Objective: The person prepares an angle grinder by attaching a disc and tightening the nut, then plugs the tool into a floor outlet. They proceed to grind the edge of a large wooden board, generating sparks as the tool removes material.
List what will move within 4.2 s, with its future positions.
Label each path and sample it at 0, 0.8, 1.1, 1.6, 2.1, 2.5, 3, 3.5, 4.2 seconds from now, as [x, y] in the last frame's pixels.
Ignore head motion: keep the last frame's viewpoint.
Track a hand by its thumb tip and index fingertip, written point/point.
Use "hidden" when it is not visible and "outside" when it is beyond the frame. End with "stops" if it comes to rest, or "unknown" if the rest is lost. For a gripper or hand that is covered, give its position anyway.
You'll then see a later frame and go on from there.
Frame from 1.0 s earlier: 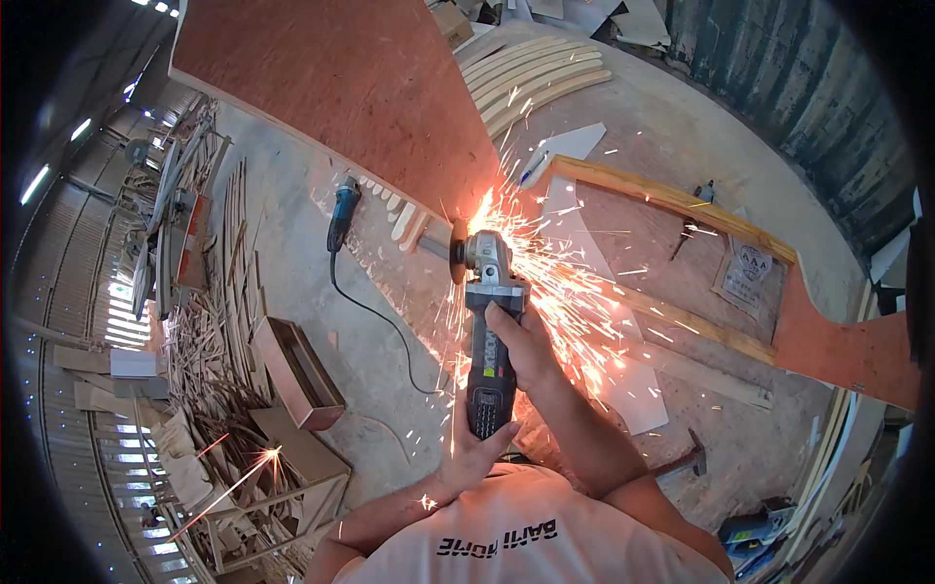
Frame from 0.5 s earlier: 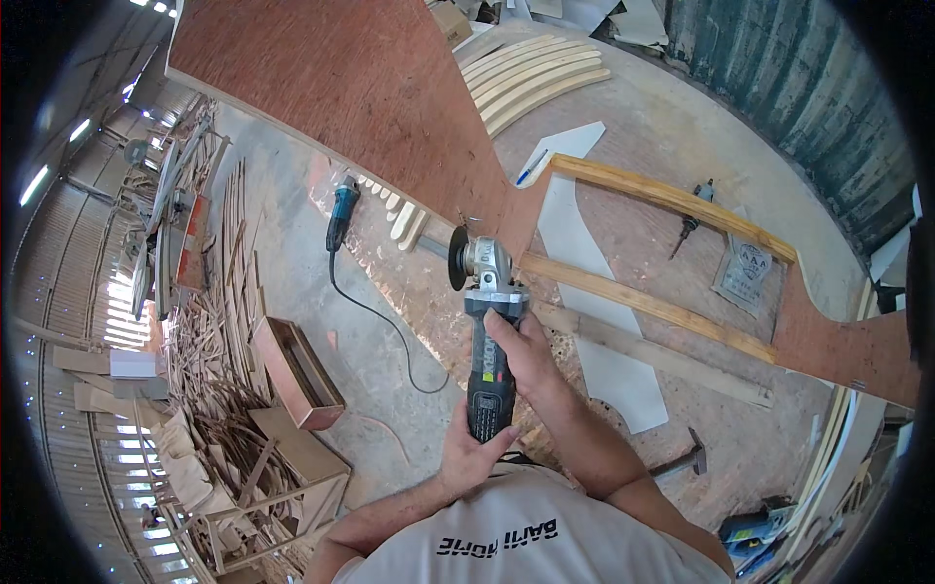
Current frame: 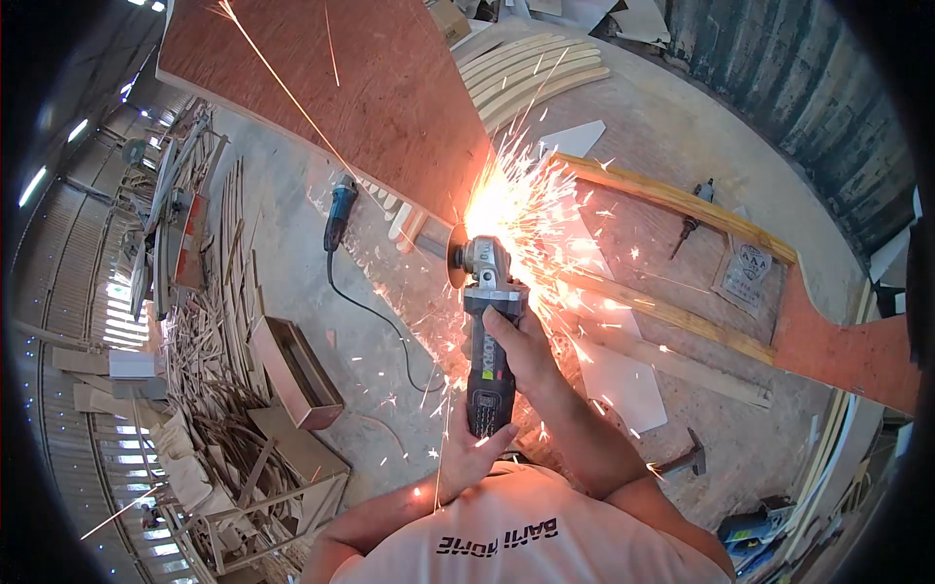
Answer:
right hand: [487, 309]/[480, 301] [486, 314]/[480, 306] [493, 306]/[484, 301] [493, 300]/[481, 294] [493, 292]/[484, 286] [507, 317]/[495, 317] [495, 309]/[487, 308] stops

